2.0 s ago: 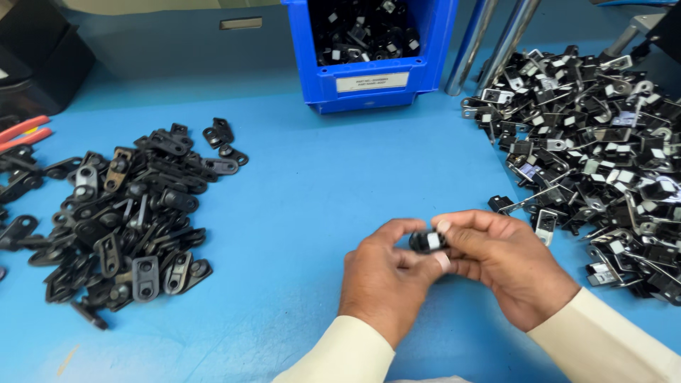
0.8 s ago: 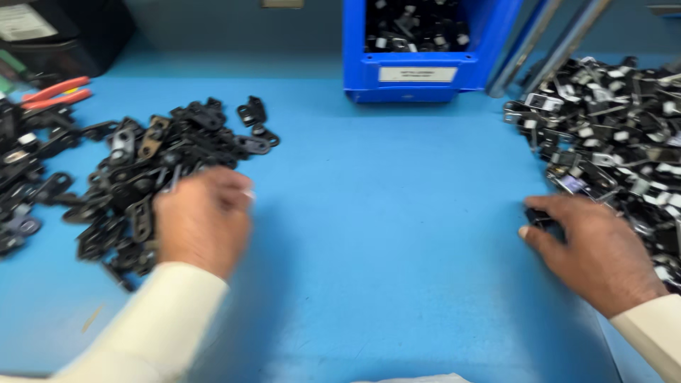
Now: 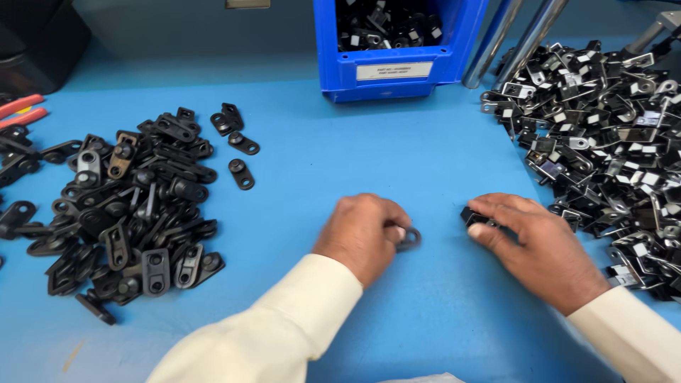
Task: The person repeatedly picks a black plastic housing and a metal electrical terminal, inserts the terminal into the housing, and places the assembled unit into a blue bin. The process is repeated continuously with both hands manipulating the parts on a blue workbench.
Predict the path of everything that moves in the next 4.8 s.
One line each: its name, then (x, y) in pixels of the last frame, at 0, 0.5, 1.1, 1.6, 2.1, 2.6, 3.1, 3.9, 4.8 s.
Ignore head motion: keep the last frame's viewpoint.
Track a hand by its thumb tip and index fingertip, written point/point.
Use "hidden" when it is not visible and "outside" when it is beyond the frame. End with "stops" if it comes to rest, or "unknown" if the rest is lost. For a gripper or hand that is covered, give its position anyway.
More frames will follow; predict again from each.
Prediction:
black plastic housing: (405, 238) (403, 240) (403, 239) (420, 245) (438, 255) (435, 253) (440, 242) (432, 249) (431, 248)
metal terminal with black and white block: (475, 218) (469, 230) (485, 256) (474, 255) (449, 249) (447, 256) (446, 238) (438, 247) (435, 247)
left hand: (396, 230)/(403, 220) (393, 242)/(381, 231) (394, 238)/(386, 235) (404, 242)/(399, 242) (420, 249)/(423, 256) (422, 248)/(420, 248) (436, 248)/(434, 248) (429, 248)/(412, 231) (415, 257)/(404, 235)
right hand: (473, 232)/(470, 205) (467, 239)/(466, 219) (482, 272)/(487, 239) (467, 265)/(475, 241) (450, 261)/(455, 236) (446, 270)/(444, 242) (452, 245)/(449, 239) (447, 234)/(441, 234) (431, 240)/(432, 229)

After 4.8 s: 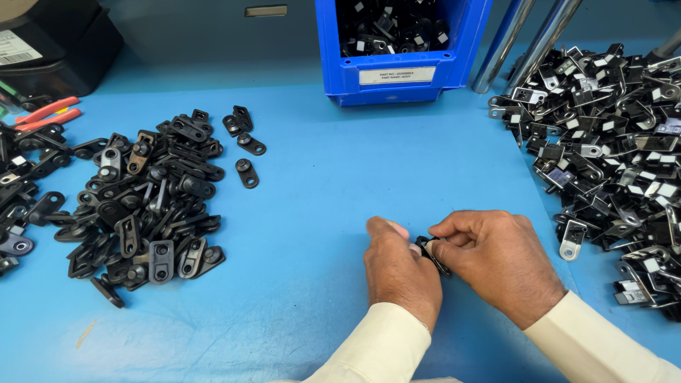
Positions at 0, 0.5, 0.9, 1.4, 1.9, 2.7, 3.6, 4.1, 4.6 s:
black plastic housing: (431, 253) (430, 253) (429, 243) (421, 239) (434, 245) (426, 250) (423, 239) (429, 241) (432, 230)
metal terminal with black and white block: (435, 252) (434, 252) (433, 243) (427, 238) (432, 242) (428, 247) (421, 239) (433, 241) (434, 229)
left hand: (415, 261)/(405, 238) (422, 253)/(409, 243) (421, 257)/(400, 227) (426, 258)/(410, 232) (438, 256)/(432, 221) (430, 258)/(427, 227) (442, 240)/(412, 229) (441, 230)/(430, 227) (421, 215)/(422, 226)
right hand: (433, 245)/(435, 234) (433, 247)/(436, 235) (430, 245)/(433, 231) (438, 236)/(434, 227) (445, 239)/(447, 256) (455, 264)/(445, 249) (455, 244)/(443, 248) (454, 240)/(446, 246) (460, 226)/(441, 235)

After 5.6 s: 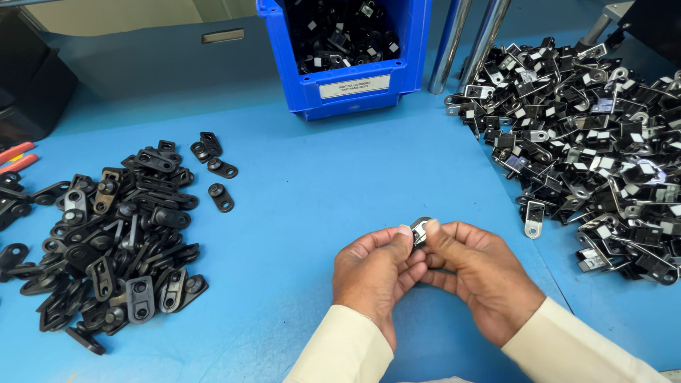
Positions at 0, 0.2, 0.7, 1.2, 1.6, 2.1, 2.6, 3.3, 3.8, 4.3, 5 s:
black plastic housing: (418, 232) (415, 230) (421, 231) (402, 226) (417, 229) (417, 229) (420, 229) hidden hidden hidden hidden
black plastic housing: (220, 197) (220, 197) (220, 197) (220, 197) (220, 197) (220, 197) (220, 197) (220, 197) (224, 201) (341, 204) (361, 235)
metal terminal with black and white block: (534, 218) (534, 218) (534, 218) (534, 218) (534, 218) (534, 218) (534, 218) (534, 218) (534, 218) (529, 206) (470, 239)
left hand: (406, 225)/(410, 234) (411, 228)/(404, 230) (406, 229)/(408, 236) (401, 228)/(392, 223) (405, 222)/(411, 234) (412, 228)/(407, 235) (422, 250)/(399, 217) (358, 274)/(354, 263) (220, 193)/(203, 177) (338, 206)/(337, 186) (360, 230)/(349, 216)
right hand: (433, 226)/(422, 244) (429, 232)/(426, 240) (426, 226)/(425, 240) (418, 230)/(421, 240) (440, 223)/(426, 236) (438, 219)/(426, 221) (443, 216)/(433, 222) (407, 57)/(404, 40) (496, 243)/(495, 234) (522, 218)/(543, 211) (476, 247)/(487, 228)

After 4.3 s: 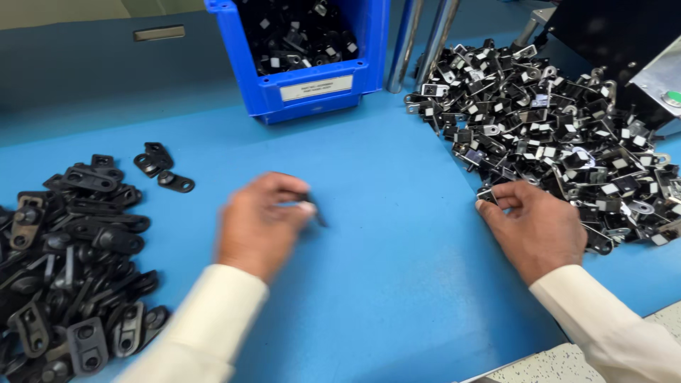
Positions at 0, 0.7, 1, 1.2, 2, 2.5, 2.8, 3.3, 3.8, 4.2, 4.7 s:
black plastic housing: (313, 210) (337, 240) (339, 254) (338, 242) (368, 252) (374, 248) (373, 252) (372, 243) (371, 252) (369, 244) (376, 243)
metal terminal with black and white block: (488, 196) (442, 231) (436, 246) (433, 241) (397, 229) (384, 238) (383, 252) (381, 240) (378, 242) stops
left hand: (307, 211)/(304, 191) (332, 234)/(320, 220) (338, 240)/(317, 233) (334, 249)/(318, 244) (356, 244)/(345, 240) (360, 244)/(361, 250) (364, 248)/(363, 254) (371, 253)/(363, 231) (374, 247)/(355, 241) (373, 259)/(361, 243) (375, 252)/(357, 232)
right hand: (480, 207)/(497, 199) (443, 238)/(451, 219) (433, 254)/(441, 234) (430, 250)/(438, 228) (406, 246)/(402, 220) (388, 250)/(386, 225) (388, 263)/(375, 238) (388, 240)/(380, 231) (387, 235)/(377, 231) (381, 235)/(376, 229) (388, 231)/(385, 250)

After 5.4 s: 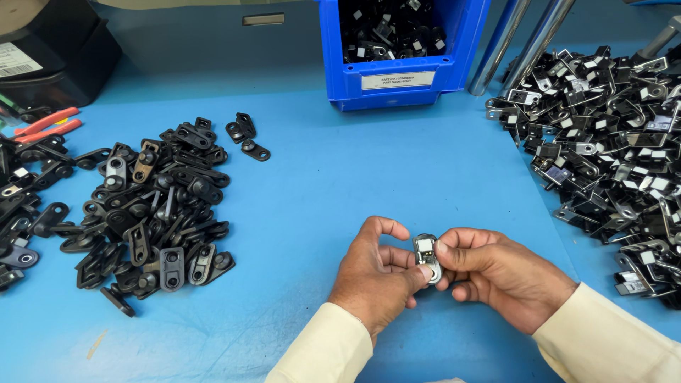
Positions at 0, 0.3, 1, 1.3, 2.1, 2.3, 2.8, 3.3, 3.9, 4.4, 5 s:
black plastic housing: (428, 259) (421, 261) (418, 248) (419, 244) (410, 231) (414, 240) (430, 239) (418, 233) (444, 242) (441, 246) (422, 254)
metal terminal with black and white block: (428, 256) (421, 259) (419, 246) (422, 243) (407, 232) (412, 241) (437, 238) (423, 233) (447, 243) (445, 244) (423, 250)
left hand: (429, 271)/(408, 239) (421, 272)/(412, 240) (420, 259)/(418, 227) (420, 257)/(413, 229) (418, 234)/(393, 223) (429, 239)/(400, 231) (440, 229)/(439, 234) (436, 224)/(430, 225) (436, 235)/(443, 243) (452, 264)/(423, 228) (417, 270)/(409, 254)
right hand: (440, 250)/(439, 261) (439, 251)/(436, 265) (436, 262)/(428, 259) (440, 252)/(430, 259) (438, 247)/(427, 241) (443, 241)/(431, 246) (456, 233)/(443, 249) (450, 242)/(446, 231) (454, 241)/(453, 238) (466, 241)/(457, 244) (441, 244)/(432, 247)

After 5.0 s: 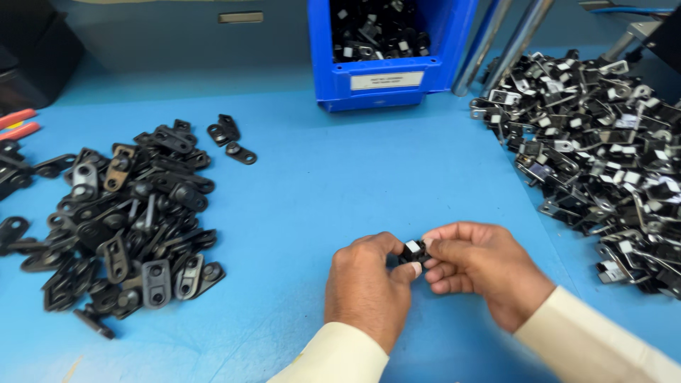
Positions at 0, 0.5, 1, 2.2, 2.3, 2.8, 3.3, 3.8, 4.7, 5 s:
black plastic housing: (240, 153) (240, 153) (235, 156) (373, 240) (376, 245) (373, 243) (379, 250) (404, 255) (410, 248) (416, 238)
metal terminal with black and white block: (554, 210) (554, 210) (554, 210) (471, 194) (468, 199) (451, 192) (426, 207) (431, 223) (421, 247) (423, 240)
left hand: (410, 269)/(402, 254) (254, 215)/(258, 206) (239, 165)/(234, 146) (372, 239)/(364, 227) (369, 238)/(367, 226) (362, 243)/(359, 224) (365, 239)/(366, 246) (383, 240)/(382, 246) (402, 252)/(399, 246) (410, 244)/(413, 222)
right hand: (431, 242)/(422, 246) (456, 184)/(452, 175) (570, 227)/(563, 219) (472, 210)/(479, 192) (472, 209)/(470, 193) (464, 192)/(476, 180) (423, 218)/(433, 196) (431, 236)/(430, 216) (414, 255)/(415, 235) (430, 234)/(425, 230)

